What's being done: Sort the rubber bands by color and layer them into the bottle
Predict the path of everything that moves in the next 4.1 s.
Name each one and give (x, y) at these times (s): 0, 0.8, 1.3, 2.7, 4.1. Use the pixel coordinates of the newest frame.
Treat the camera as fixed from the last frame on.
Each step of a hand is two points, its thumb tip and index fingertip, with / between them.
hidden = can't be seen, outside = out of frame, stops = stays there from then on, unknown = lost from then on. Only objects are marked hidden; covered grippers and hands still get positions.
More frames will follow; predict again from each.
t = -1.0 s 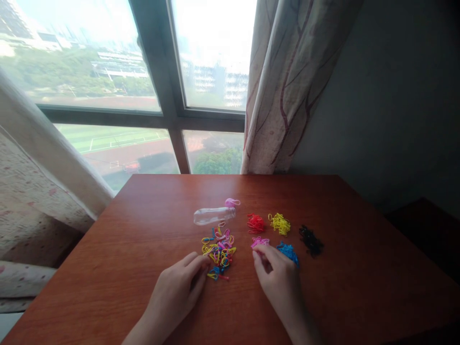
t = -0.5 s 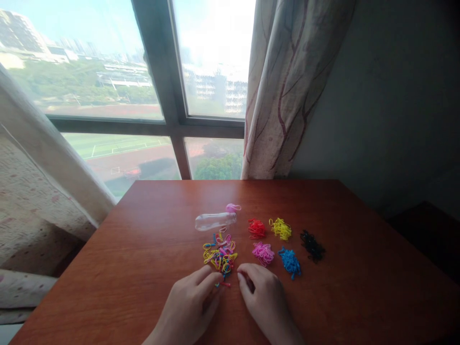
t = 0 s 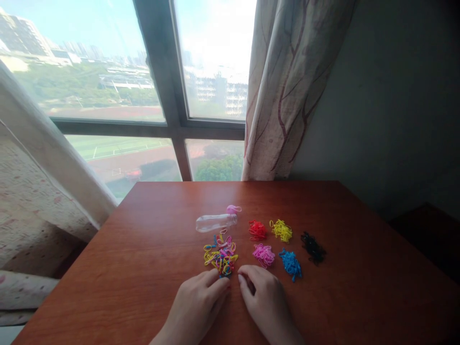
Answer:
red rubber band: (229, 286) (229, 281) (254, 226) hidden hidden
left hand: (224, 288)/(227, 293) (224, 286)/(230, 292) (250, 229)/(248, 234) (207, 270)/(217, 270) (208, 275)/(217, 275)
right hand: (245, 277)/(239, 281) (246, 277)/(238, 280) (246, 277)/(237, 279) (237, 278)/(233, 279) (235, 279)/(233, 284)

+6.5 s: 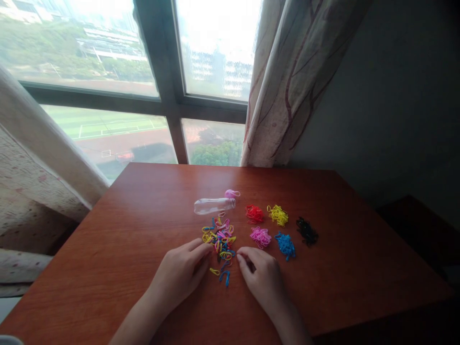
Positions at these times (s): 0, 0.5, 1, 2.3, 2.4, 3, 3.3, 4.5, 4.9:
yellow rubber band: (214, 271) (214, 271) (219, 263) hidden hidden hidden hidden hidden hidden
blue rubber band: (228, 280) (228, 280) (228, 280) (228, 280) (228, 280) (228, 280) (227, 276) (291, 247) hidden
left hand: (206, 255)/(215, 254) (207, 270)/(214, 270) (209, 265)/(215, 267) (226, 243)/(231, 242) (215, 252)/(220, 251) (210, 262)/(217, 262) stops
right hand: (243, 256)/(237, 258) (243, 258)/(236, 259) (243, 257)/(236, 259) (243, 258)/(236, 259) (243, 258)/(236, 259) (229, 288)/(233, 289) (236, 279)/(235, 288) (295, 248)/(294, 248) (294, 247)/(293, 248)

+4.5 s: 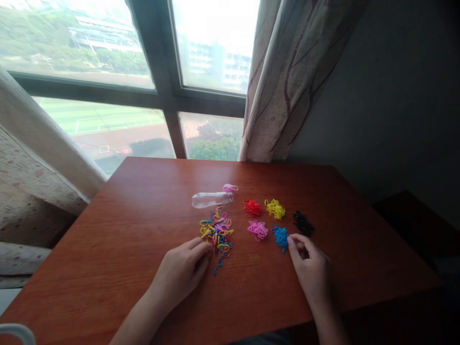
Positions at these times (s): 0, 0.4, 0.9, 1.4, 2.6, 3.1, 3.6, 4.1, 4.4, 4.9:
blue rubber band: (217, 269) (217, 269) (217, 269) (217, 269) (217, 269) (217, 269) (217, 269) (217, 269) (221, 266) (286, 238)
pink rubber band: hidden hidden hidden hidden (235, 235) (256, 226) hidden hidden hidden hidden
left hand: (206, 254)/(214, 254) (206, 254)/(214, 253) (207, 254)/(214, 254) (210, 242)/(211, 241) (231, 239)/(233, 240) (255, 228)/(255, 230) (211, 239)/(214, 239) (205, 247)/(207, 248) stops
right hand: (291, 240)/(290, 240) (289, 240)/(289, 241) (277, 245)/(276, 244) (243, 254)/(240, 257) (243, 255)/(239, 258) (244, 256)/(240, 262) (239, 260)/(236, 266) (227, 267)/(223, 272) (230, 265)/(226, 270) (291, 238)/(290, 239)

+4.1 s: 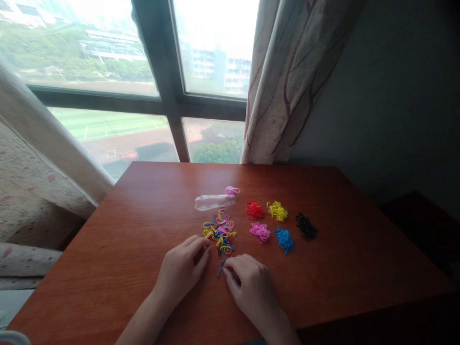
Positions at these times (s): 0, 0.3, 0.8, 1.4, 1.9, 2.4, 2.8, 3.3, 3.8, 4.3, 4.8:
blue rubber band: (221, 271) (224, 268) (289, 240) hidden hidden hidden hidden hidden hidden hidden hidden
red rubber band: hidden hidden hidden hidden hidden (229, 257) (229, 257) (229, 256) (243, 234) (253, 205) hidden
left hand: (207, 249)/(210, 250) (207, 248)/(209, 249) (208, 249)/(211, 251) (209, 251)/(213, 252) (214, 260)/(220, 263) (219, 260)/(225, 261) (217, 258)/(225, 256) (225, 261)/(227, 265) (237, 236)/(239, 240) (250, 205)/(253, 207) (223, 224)/(226, 224)
right hand: (230, 269)/(226, 274) (233, 267)/(229, 272) (294, 240)/(293, 241) (277, 245)/(276, 247) (242, 256)/(239, 260) stops

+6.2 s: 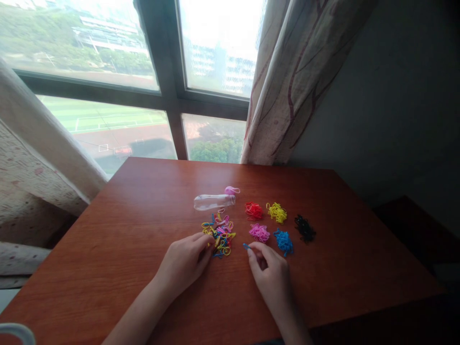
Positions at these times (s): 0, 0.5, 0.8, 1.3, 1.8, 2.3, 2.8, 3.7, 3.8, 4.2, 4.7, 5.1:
blue rubber band: (246, 246) (288, 242) hidden hidden hidden hidden hidden hidden hidden hidden hidden hidden
blue rubber band: (218, 255) (218, 255) (218, 255) (218, 255) (218, 255) (222, 250) (287, 232) hidden hidden hidden hidden hidden
left hand: (208, 248)/(213, 249) (209, 248)/(213, 250) (209, 248)/(214, 249) (209, 249)/(215, 249) (213, 257)/(218, 259) (215, 252)/(221, 255) (284, 231)/(285, 231) (227, 240)/(232, 243) (220, 245)/(227, 248) (212, 243)/(215, 244) stops
right hand: (253, 251)/(248, 250) (292, 244)/(291, 242) (289, 246)/(287, 244) (247, 254)/(240, 255) (244, 256)/(238, 257) (244, 256)/(238, 258) (248, 261)/(240, 260) (255, 253)/(247, 253) (271, 247)/(264, 244) (282, 228)/(270, 230) (284, 228)/(272, 231) (254, 245)/(246, 244)

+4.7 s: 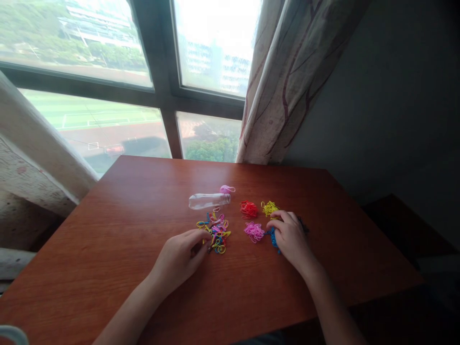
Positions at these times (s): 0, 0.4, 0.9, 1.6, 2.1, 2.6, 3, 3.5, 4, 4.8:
yellow rubber band: (221, 249) (221, 249) (219, 250) (236, 244) (277, 208) hidden hidden hidden hidden hidden
yellow rubber band: hidden hidden hidden hidden hidden hidden hidden (211, 242) (213, 240) (272, 201)
left hand: (204, 244)/(211, 243) (204, 245)/(210, 244) (203, 253)/(207, 252) (204, 252)/(208, 252) (203, 252)/(208, 252) (203, 253)/(209, 252) (205, 251)/(209, 251) (206, 253)/(209, 250) (207, 249)/(211, 250) (267, 205)/(266, 206)
right hand: (278, 226)/(267, 229) (249, 243)/(241, 242) (229, 254)/(225, 255) (243, 244)/(240, 248) (283, 207)/(282, 210) (275, 212)/(273, 214) (234, 252)/(229, 256) stops

